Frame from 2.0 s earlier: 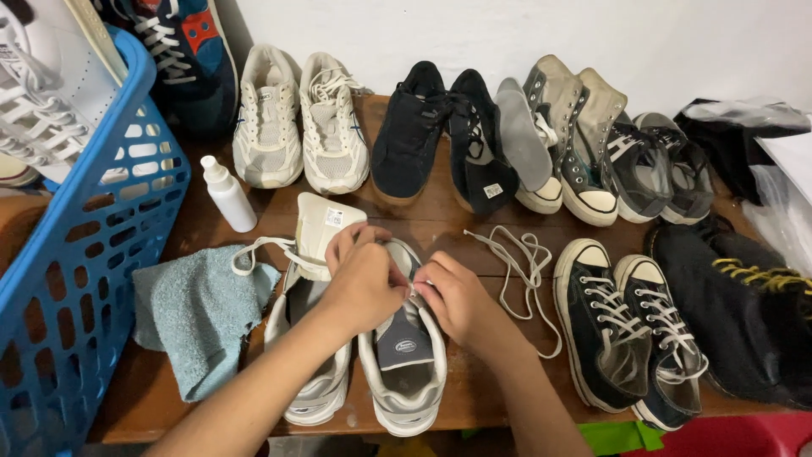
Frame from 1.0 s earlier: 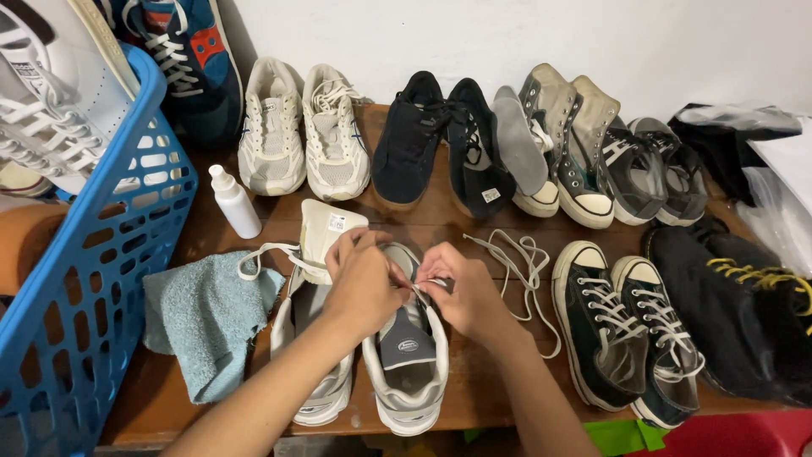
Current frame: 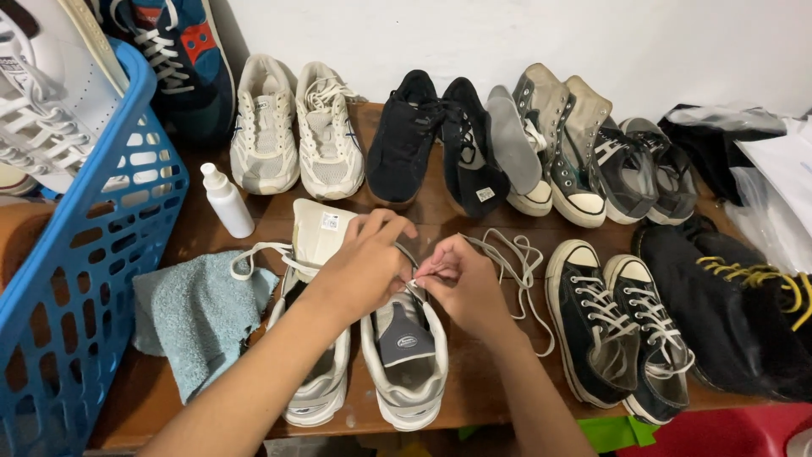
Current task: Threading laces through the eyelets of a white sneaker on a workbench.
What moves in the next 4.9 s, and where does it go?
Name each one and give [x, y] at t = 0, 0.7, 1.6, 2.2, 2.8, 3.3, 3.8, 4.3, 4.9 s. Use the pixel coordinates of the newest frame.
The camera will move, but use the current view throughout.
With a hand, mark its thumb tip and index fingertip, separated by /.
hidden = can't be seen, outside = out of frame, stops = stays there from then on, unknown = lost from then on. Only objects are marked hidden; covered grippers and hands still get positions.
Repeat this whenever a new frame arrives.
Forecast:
white shoelace: [263, 253] [260, 254] [260, 256] [258, 257] [263, 251] [266, 250] [440, 231] [447, 241] [430, 250]
left hand: [398, 288]/[405, 283] [396, 283]/[399, 276] [399, 280]/[390, 280] [403, 284]/[403, 281] [403, 286]/[395, 285] [420, 268]/[426, 260] [349, 216]/[367, 200] [357, 269]/[356, 264] [376, 268]/[377, 274]
right hand: [418, 283]/[431, 262] [412, 279]/[435, 271] [411, 281]/[424, 261] [418, 277]/[443, 262] [421, 279]/[437, 270] [429, 263]/[447, 259] [484, 237]/[469, 258] [480, 240]/[472, 229] [451, 249]/[442, 248]

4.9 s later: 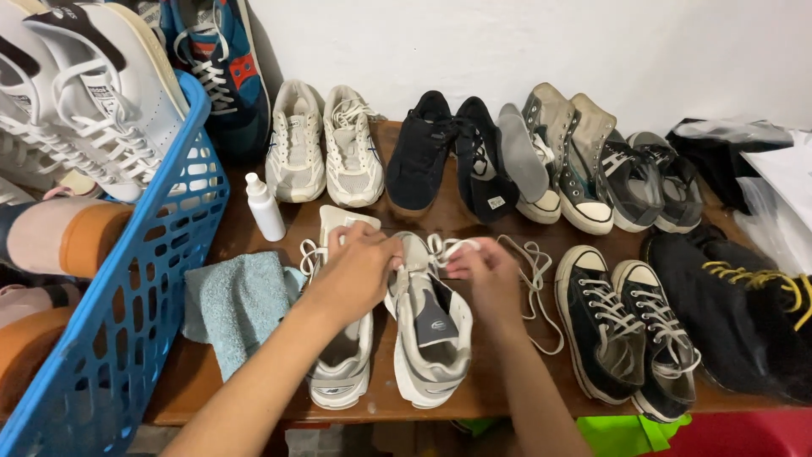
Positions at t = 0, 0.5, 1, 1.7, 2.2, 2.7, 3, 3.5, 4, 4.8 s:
white and grey sneaker: [429, 322] [417, 304] [419, 307] [400, 319] [404, 319] [418, 320] stops
white shoelace: [444, 250] [420, 255] [414, 255] [402, 256] [403, 265] [403, 257] [403, 269] [383, 258] [389, 260] [398, 259]
left hand: [396, 265]/[396, 271] [382, 224]/[394, 242] [372, 226]/[367, 235] [391, 263]/[391, 266] [397, 256]/[389, 249] [393, 254]/[379, 253] [385, 263]/[382, 232] [377, 266]/[377, 265] [382, 266]/[382, 266] [384, 264]/[383, 264]
right hand: [463, 249]/[456, 248] [441, 286]/[437, 270] [449, 301]/[447, 283] [401, 290]/[417, 274] [412, 282]/[418, 284] [420, 270]/[421, 289] [402, 293]/[400, 264] [409, 287]/[391, 269] [406, 278]/[386, 265] [402, 274]/[396, 280]

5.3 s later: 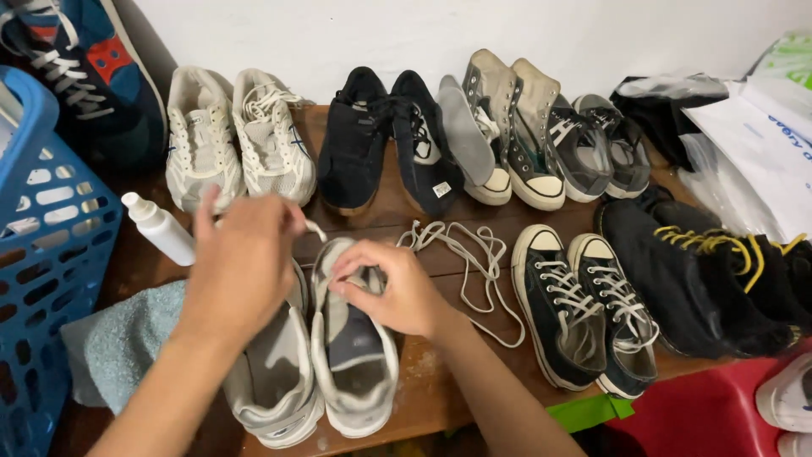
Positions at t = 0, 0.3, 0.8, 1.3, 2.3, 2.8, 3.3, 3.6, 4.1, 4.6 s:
white and grey sneaker: [354, 340] [353, 357] [353, 357] [353, 357] [353, 357] [353, 357] [345, 361] [366, 326] [367, 327] [375, 326]
white and grey sneaker: [273, 358] [273, 358] [273, 358] [273, 358] [270, 357] [269, 354] [279, 339] [286, 332] [261, 352] [260, 351]
white shoelace: [312, 230] [370, 258] [384, 195] [332, 241] [451, 266] [474, 231] [478, 271] stops
white shoelace: [482, 269] [482, 269] [482, 269] [482, 269] [453, 294] [473, 286] [486, 291] stops
left hand: [289, 235]/[297, 233] [337, 253]/[353, 242] [306, 259]/[308, 197] [237, 199]/[276, 209] [258, 353]/[233, 342] [242, 351]/[239, 324] [248, 335]/[255, 297] [272, 284]/[229, 229] [251, 354]/[254, 273] [247, 393]/[226, 342]
right hand: [333, 291]/[326, 270] [305, 304]/[303, 263] [501, 180]/[475, 156] [385, 258]/[384, 278] [445, 325]/[440, 257] [494, 248]/[478, 224] [387, 361]/[391, 378] [418, 320]/[438, 338] [412, 325]/[431, 340] [414, 322]/[429, 341]

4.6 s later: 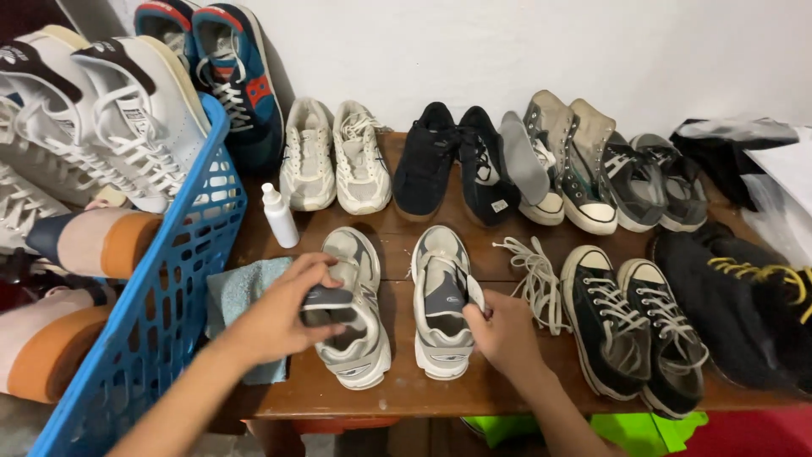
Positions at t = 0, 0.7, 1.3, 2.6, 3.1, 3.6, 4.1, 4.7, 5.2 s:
white and grey sneaker: [443, 302] [444, 292] [444, 292] [444, 292] [444, 292] [444, 292] [479, 293] [544, 291] [537, 303]
white and grey sneaker: [351, 308] [358, 306] [353, 299] [353, 306] [357, 301] [355, 303] [410, 306] [481, 299] [474, 307]
white shoelace: [534, 275] [534, 275] [534, 275] [534, 275] [511, 249] [493, 297] [508, 278] [577, 279] [489, 263]
white shoelace: [540, 292] [540, 292] [540, 292] [540, 292] [518, 256] [498, 312] [513, 283] [581, 283] [497, 282]
left hand: [341, 337]/[331, 295] [367, 303]/[358, 273] [312, 299]/[349, 256] [349, 298]/[374, 257] [357, 307]/[350, 256] [344, 320]/[326, 269] [399, 327]/[399, 268] [474, 320]/[457, 270] [472, 302]/[434, 235]
right hand: [473, 308]/[485, 326] [450, 292]/[459, 274] [398, 285]/[383, 259] [357, 311]/[351, 281] [511, 302]/[502, 260] [501, 284]/[498, 289] [503, 287]/[508, 295] [571, 293]/[583, 302] [490, 268]/[505, 262]

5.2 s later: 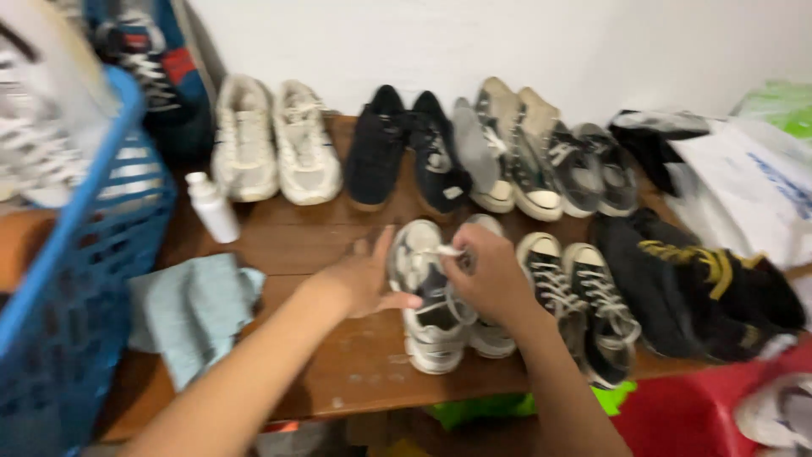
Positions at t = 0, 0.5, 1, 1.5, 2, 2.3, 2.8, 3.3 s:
white shoelace: [441, 254] [487, 268] [496, 275] [605, 249] [494, 258] [552, 282] [607, 301] [620, 294]
white shoelace: [449, 273] [471, 296] [490, 295] [640, 245] [499, 261] [561, 297] [611, 311] [626, 299]
left hand: [424, 294]/[386, 225] [418, 313]/[389, 238] [423, 316]/[388, 239] [417, 324]/[394, 234] [396, 312]/[364, 239] [382, 305]/[347, 238] [356, 289]/[318, 227] [348, 293]/[328, 227]
right hand: [443, 259]/[457, 253] [496, 226]/[515, 220] [517, 260]/[526, 250] [658, 259]/[655, 239] [485, 279]/[485, 274] [582, 274]/[569, 258] [612, 285]/[629, 294] [630, 307]/[628, 290]

